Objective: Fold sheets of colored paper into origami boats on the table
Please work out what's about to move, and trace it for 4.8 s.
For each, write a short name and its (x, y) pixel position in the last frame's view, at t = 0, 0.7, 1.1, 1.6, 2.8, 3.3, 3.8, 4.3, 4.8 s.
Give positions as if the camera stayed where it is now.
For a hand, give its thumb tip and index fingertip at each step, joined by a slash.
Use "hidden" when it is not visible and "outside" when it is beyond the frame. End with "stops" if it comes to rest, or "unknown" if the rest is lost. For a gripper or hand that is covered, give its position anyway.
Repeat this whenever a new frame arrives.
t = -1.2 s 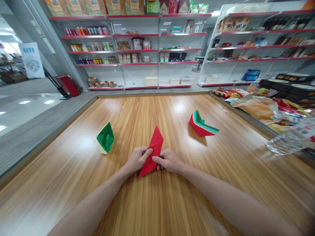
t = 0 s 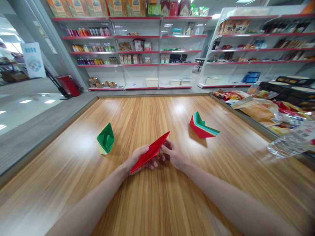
red paper boat: (150, 153) (154, 154) (151, 148) (142, 144) (142, 147) (143, 148) (146, 149) (147, 150) (149, 151)
stack of multicolored paper boats: (202, 128) (202, 128) (202, 128) (211, 121) (161, 150) (159, 156) (161, 156) (163, 155) (164, 155)
left hand: (149, 147)/(157, 150) (151, 150)/(156, 147) (147, 146)/(149, 143) (142, 142)/(144, 139) (142, 141)/(145, 140) (143, 143)/(147, 141) (149, 149)/(149, 139) (150, 150)/(149, 136) (148, 145)/(151, 137)
right hand: (161, 146)/(159, 144) (156, 153)/(158, 146) (182, 127)/(186, 121) (209, 123)/(216, 118) (165, 146)/(165, 142) (159, 151)/(158, 146) (159, 153)/(159, 149) stops

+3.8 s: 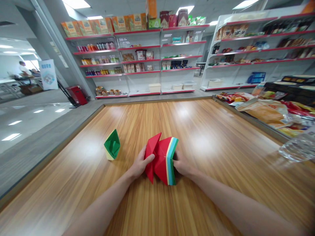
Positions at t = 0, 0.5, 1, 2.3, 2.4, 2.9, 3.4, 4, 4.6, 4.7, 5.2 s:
red paper boat: (152, 155) (152, 155) (154, 156) (152, 169) (151, 171) (157, 181) (156, 178) (156, 179) (156, 181) (156, 180) (156, 160)
stack of multicolored paper boats: (166, 161) (167, 160) (169, 160) (169, 170) (169, 172) (171, 177) (170, 177) (170, 178) (169, 180) (169, 180) (167, 161)
left hand: (154, 154)/(154, 144) (155, 155)/(154, 142) (153, 151)/(156, 143) (145, 145)/(151, 135) (148, 146)/(155, 138) (159, 153)/(164, 148) (158, 153)/(161, 150) (161, 157)/(160, 164) (162, 159)/(160, 165) (162, 159)/(160, 166) (161, 158)/(161, 153)
right hand: (164, 159)/(164, 154) (166, 158)/(166, 154) (164, 159)/(164, 155) (160, 171)/(157, 163) (160, 175)/(156, 167) (160, 183)/(156, 176) (159, 182)/(157, 175) (161, 183)/(159, 177) (163, 184)/(159, 183) (162, 183)/(159, 183) (162, 161)/(159, 157)

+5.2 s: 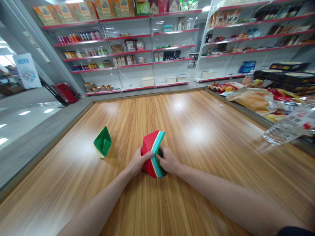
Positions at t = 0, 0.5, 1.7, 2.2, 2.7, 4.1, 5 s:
red paper boat: (148, 153) (147, 157) (190, 119) hidden hidden hidden hidden
stack of multicolored paper boats: (156, 154) (155, 157) (189, 124) stops
stack of green and yellow paper boats: (103, 142) (103, 142) (103, 142) (103, 142) (142, 152) (163, 160) (153, 156)
yellow paper boat: hidden hidden hidden hidden hidden (155, 164) (132, 157)
left hand: (152, 152)/(153, 147) (155, 154)/(155, 148) (149, 149)/(152, 145) (107, 128)/(110, 126) (137, 143)/(140, 143) (150, 155)/(154, 150) (129, 141)/(140, 140)
right hand: (154, 154)/(151, 150) (152, 158)/(149, 153) (184, 125)/(187, 126) (165, 140)/(167, 140) (154, 152)/(151, 145) (155, 152)/(154, 155) (155, 149)/(153, 142)

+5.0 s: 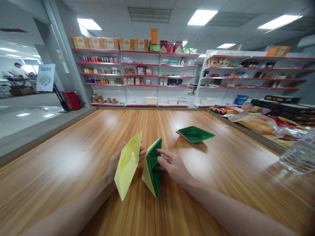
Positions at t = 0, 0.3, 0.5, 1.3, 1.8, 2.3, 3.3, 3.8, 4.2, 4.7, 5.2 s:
stack of green and yellow paper boats: (153, 167) (153, 151) (152, 150) (107, 138) (108, 142) stops
yellow paper boat: (128, 164) (148, 167) (151, 166) (160, 164) (134, 190) (135, 169) (144, 149) (144, 149) (144, 150) (146, 151) (146, 151)
left hand: (129, 143)/(141, 145) (142, 151)/(144, 145) (148, 161)/(149, 150) (124, 144)/(127, 138) (147, 157)/(155, 153) (138, 147)/(156, 155) (145, 156)/(145, 150) stops
right hand: (157, 157)/(155, 150) (166, 153)/(155, 156) (158, 174)/(150, 169) (162, 152)/(161, 161) (158, 164)/(151, 160) (156, 163)/(156, 167) (159, 161)/(160, 166) (161, 159)/(162, 164) (162, 158)/(162, 162) (166, 155)/(165, 159) (167, 153)/(166, 157)

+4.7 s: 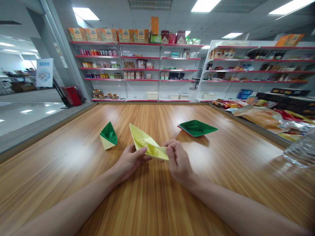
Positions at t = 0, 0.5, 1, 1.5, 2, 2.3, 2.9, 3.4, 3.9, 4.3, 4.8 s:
yellow paper boat: (147, 144) (148, 145) (147, 145) (151, 157) (154, 163) (153, 164) (152, 163) (151, 156) (152, 158) (150, 161) (149, 161)
left hand: (147, 148)/(149, 144) (146, 147)/(148, 145) (144, 149)/(144, 142) (151, 154)/(150, 144) (151, 157)/(150, 141) (150, 158)/(151, 141) (147, 157)/(151, 145) (146, 151)/(149, 142) (144, 149)/(152, 146) (143, 147)/(154, 147) (142, 144)/(154, 144)
right hand: (169, 148)/(168, 152) (169, 147)/(168, 150) (168, 148)/(166, 151) (158, 160)/(162, 164) (157, 160)/(163, 168) (158, 161)/(164, 169) (159, 159)/(168, 167) (160, 153)/(167, 162) (164, 154)/(159, 153) (155, 163)/(149, 155) (155, 162)/(153, 160)

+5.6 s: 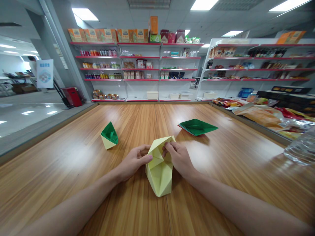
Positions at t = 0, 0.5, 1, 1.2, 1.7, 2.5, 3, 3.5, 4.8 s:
yellow paper boat: (159, 166) (153, 170) (153, 168) (153, 168) (155, 163) (155, 163) (154, 161) (151, 161) (156, 157)
right hand: (166, 143)/(164, 153) (166, 145)/(166, 157) (174, 147)/(180, 157) (169, 146)/(169, 158) (170, 139)/(167, 146) (161, 154)/(157, 156) (161, 152)/(162, 161) (158, 155)/(155, 165) (159, 159)/(153, 149)

